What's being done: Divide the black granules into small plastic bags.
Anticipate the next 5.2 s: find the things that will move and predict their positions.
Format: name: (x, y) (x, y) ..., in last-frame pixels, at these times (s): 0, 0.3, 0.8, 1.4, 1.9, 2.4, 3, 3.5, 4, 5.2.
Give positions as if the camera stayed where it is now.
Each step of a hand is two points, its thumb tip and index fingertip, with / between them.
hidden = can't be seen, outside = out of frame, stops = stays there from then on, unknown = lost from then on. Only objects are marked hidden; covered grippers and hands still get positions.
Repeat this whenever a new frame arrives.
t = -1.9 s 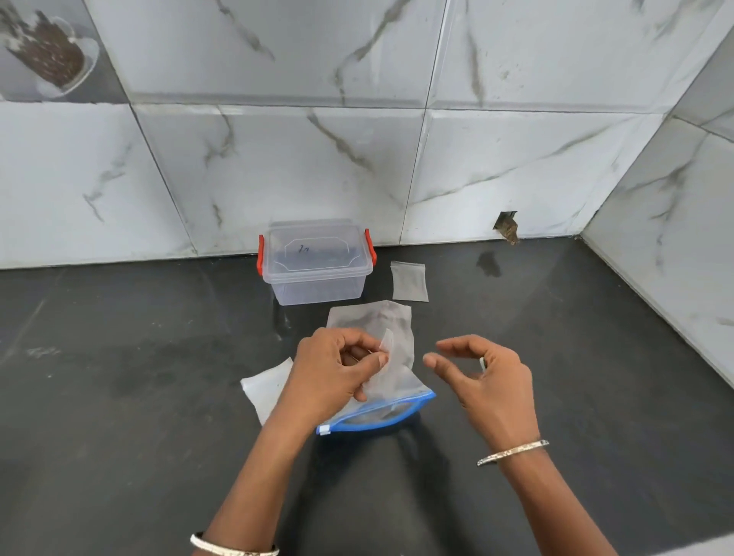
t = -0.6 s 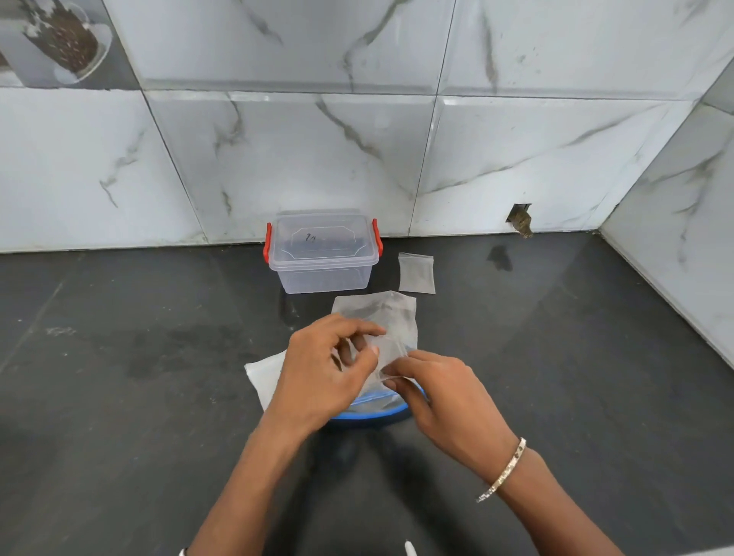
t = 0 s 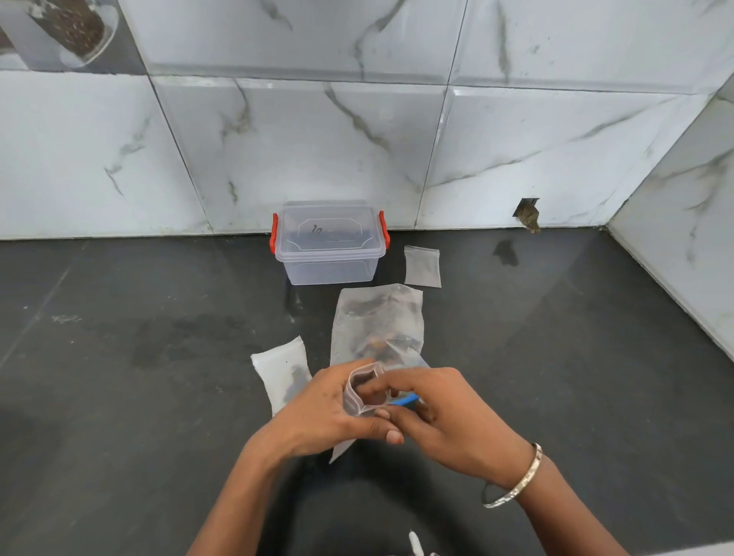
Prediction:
small clear zip bag: (360, 401) (358, 415) (355, 413) (346, 418) (347, 372) (343, 369) (336, 373) stops
teal measuring scoop: hidden (456, 409) (392, 387) (409, 395) (393, 353) (382, 358) (391, 363) (385, 357) (378, 349) (387, 366)
large bag with blue zipper: (378, 342) (378, 342) (378, 342) (378, 342) (380, 328) (378, 325) (379, 329) (378, 324) stops
left hand: (404, 432)/(400, 396) (406, 419)/(400, 407) (390, 397)/(395, 388) (367, 427)/(366, 394) (373, 382)/(365, 344) (370, 376)/(361, 340) (368, 377)/(366, 349) (360, 364)/(364, 340) (360, 357)/(367, 341) (363, 358)/(365, 339)
right hand: (379, 404)/(359, 390) (443, 346)/(428, 346) (417, 373)/(397, 367) (421, 400)/(419, 393) (409, 365)/(403, 360) (400, 370)/(393, 370) (406, 380)/(402, 374) (399, 377)/(397, 372) (399, 370)/(391, 362) (414, 390)/(406, 385)

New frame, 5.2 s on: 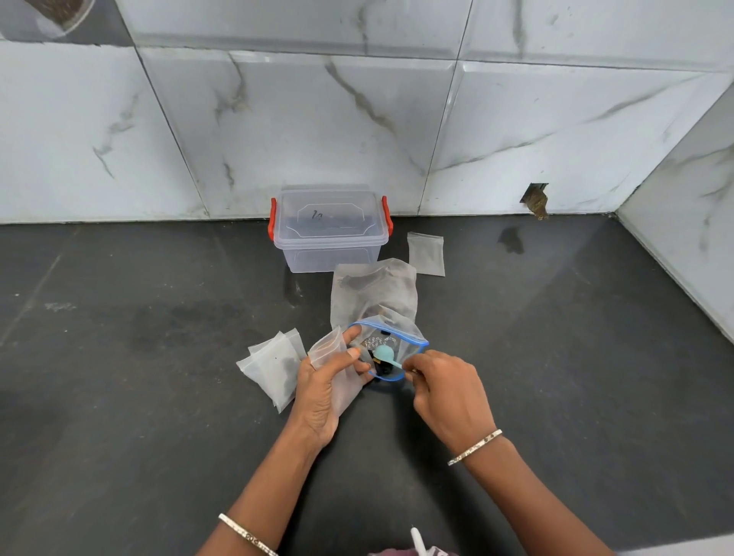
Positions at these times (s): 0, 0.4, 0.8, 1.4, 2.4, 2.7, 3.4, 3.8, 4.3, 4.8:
small clear zip bag: (336, 369) (338, 367) (338, 368) (353, 367) (350, 366) (348, 368) (340, 380) (339, 379) (351, 377) (352, 376)
teal measuring scoop: (389, 358) (392, 362) (395, 363) (374, 356) (409, 359) (390, 357) (389, 389) (395, 380) (374, 366) (370, 363)
left hand: (365, 351)/(367, 330) (364, 347)/(367, 329) (366, 360)/(369, 339) (383, 370)/(368, 348) (374, 375)/(368, 347) (370, 379)/(366, 345) (370, 383)/(364, 349) (371, 378)/(362, 349) (385, 379)/(369, 353) (382, 375)/(366, 350)
right hand: (416, 383)/(408, 378) (422, 376)/(415, 377) (422, 377)/(418, 376) (407, 361)/(405, 356) (431, 374)/(428, 366) (413, 388)/(404, 375) (408, 406)/(405, 407) (420, 399)/(417, 398) (406, 377)/(406, 370) (405, 381)/(406, 365)

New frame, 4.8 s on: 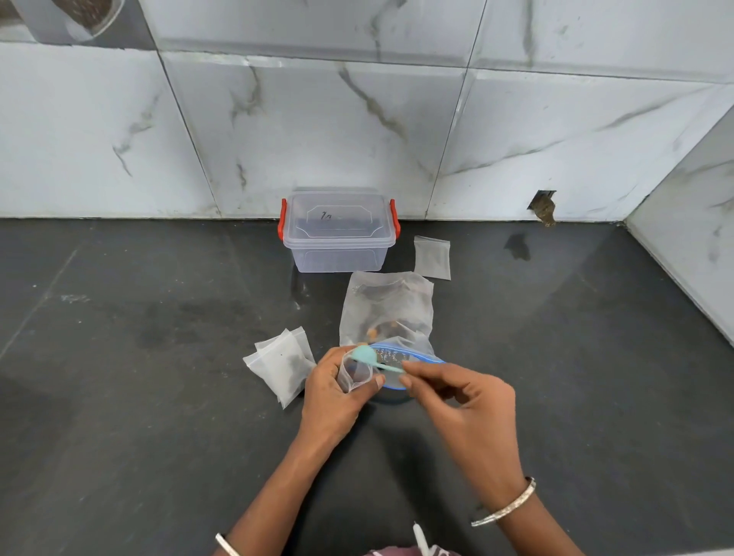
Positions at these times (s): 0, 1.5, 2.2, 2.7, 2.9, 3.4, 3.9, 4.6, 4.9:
small clear zip bag: (356, 374) (340, 365) (342, 365) (342, 365) (340, 366) (337, 375) (344, 376) (353, 371) (353, 371)
teal measuring scoop: (374, 360) (385, 345) (395, 337) (383, 350) (376, 359) (384, 375) (397, 376) (361, 372) (367, 366)
left hand: (386, 374)/(371, 349) (367, 365)/(353, 335) (366, 369)/(361, 340) (369, 367)/(360, 337) (366, 367)/(359, 338) (368, 372)/(364, 339) (374, 372)/(369, 342) (385, 373)/(373, 355) (384, 377)/(369, 355)
right hand: (408, 379)/(410, 363) (400, 362)/(398, 356) (414, 364)/(409, 361) (397, 374)/(395, 366) (395, 376)/(391, 368) (405, 397)/(402, 390) (417, 396)/(416, 394) (392, 388)/(385, 384) (402, 392)/(397, 382)

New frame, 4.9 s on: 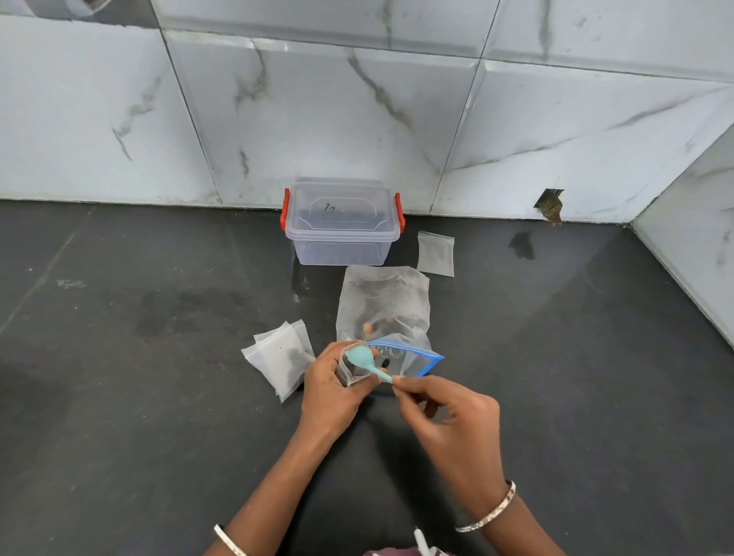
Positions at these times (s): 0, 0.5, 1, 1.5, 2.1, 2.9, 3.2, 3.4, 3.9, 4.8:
small clear zip bag: (353, 367) (344, 359) (339, 359) (335, 357) (341, 359) (343, 363) (341, 360) (336, 366) (332, 365) (349, 367)
teal measuring scoop: (368, 362) (412, 357) (366, 332) (370, 335) (378, 325) (397, 346) (390, 353) (378, 364) (380, 369) (361, 366)
large bag with blue zipper: (385, 321) (381, 317) (371, 308) (370, 307) (372, 306) (373, 310) (373, 313) (372, 313) (372, 315) (376, 318)
left hand: (385, 374)/(370, 351) (368, 362)/(364, 326) (363, 361)/(355, 322) (359, 359)/(349, 324) (363, 364)/(354, 325) (369, 367)/(360, 331) (368, 366)/(360, 330) (368, 367)/(357, 330) (361, 361)/(357, 329) (383, 369)/(370, 348)
right hand: (403, 389)/(399, 380) (435, 373)/(437, 366) (381, 351)/(376, 347) (410, 386)/(398, 375) (398, 359)/(391, 352) (414, 375)/(412, 371) (409, 380)/(404, 369) (400, 384)/(395, 378) (399, 391)/(398, 386) (392, 384)/(388, 374)

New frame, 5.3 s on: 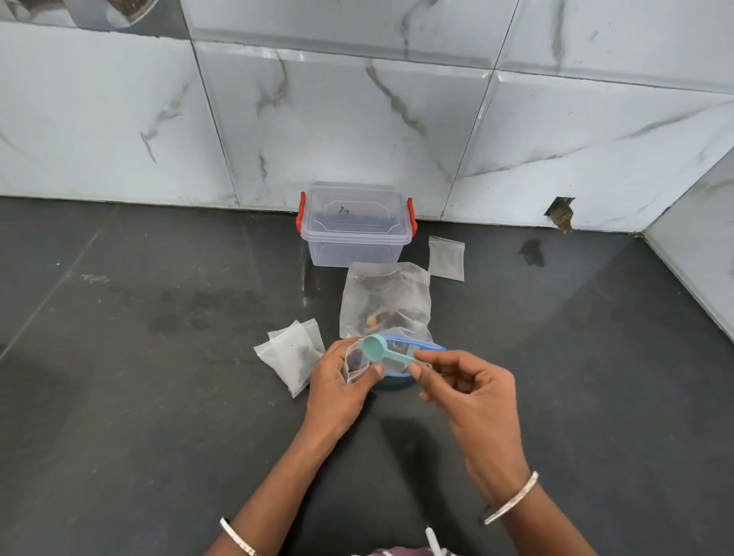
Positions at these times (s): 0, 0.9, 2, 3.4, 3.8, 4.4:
small clear zip bag: (357, 363) (364, 361) (380, 355) (305, 376) (303, 377) (307, 373)
teal measuring scoop: (385, 353) (453, 411) (439, 348) hidden hidden (453, 288)
left hand: (381, 367)/(375, 342) (353, 311)/(391, 308) (370, 335)/(382, 338) (276, 363)/(277, 360) (274, 360)/(273, 358) (336, 290)/(345, 284)
right hand: (414, 367)/(418, 355) (425, 323)/(405, 340) (409, 327)/(408, 340) (324, 378)/(340, 372) (328, 385)/(342, 378) (414, 275)/(419, 283)

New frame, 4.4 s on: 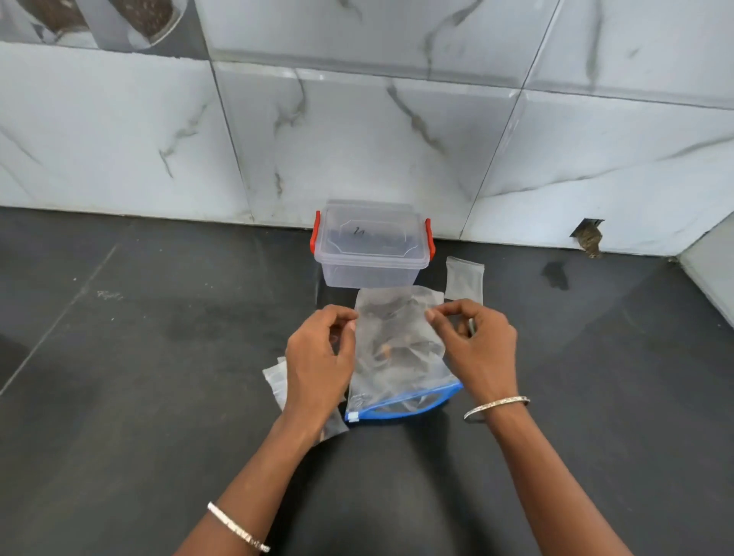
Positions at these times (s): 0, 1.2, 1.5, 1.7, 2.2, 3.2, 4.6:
small clear zip bag: (464, 280) (468, 264) (465, 302) (463, 331) (436, 382) (419, 323) (390, 407)
teal measuring scoop: (471, 327) (523, 294) (552, 330) (559, 359) (533, 383) hidden hidden
left hand: (347, 323)/(356, 316) (453, 265)/(447, 244) (427, 258)/(437, 254) (426, 284)/(435, 282) (410, 349)/(419, 333) (436, 354)/(435, 341) (426, 467)/(427, 414)
right hand: (430, 310)/(435, 320) (478, 283)/(487, 287) (488, 325)/(498, 325) (487, 353)/(500, 355) (466, 375)/(478, 371) (432, 367)/(419, 360) (398, 424)/(379, 434)

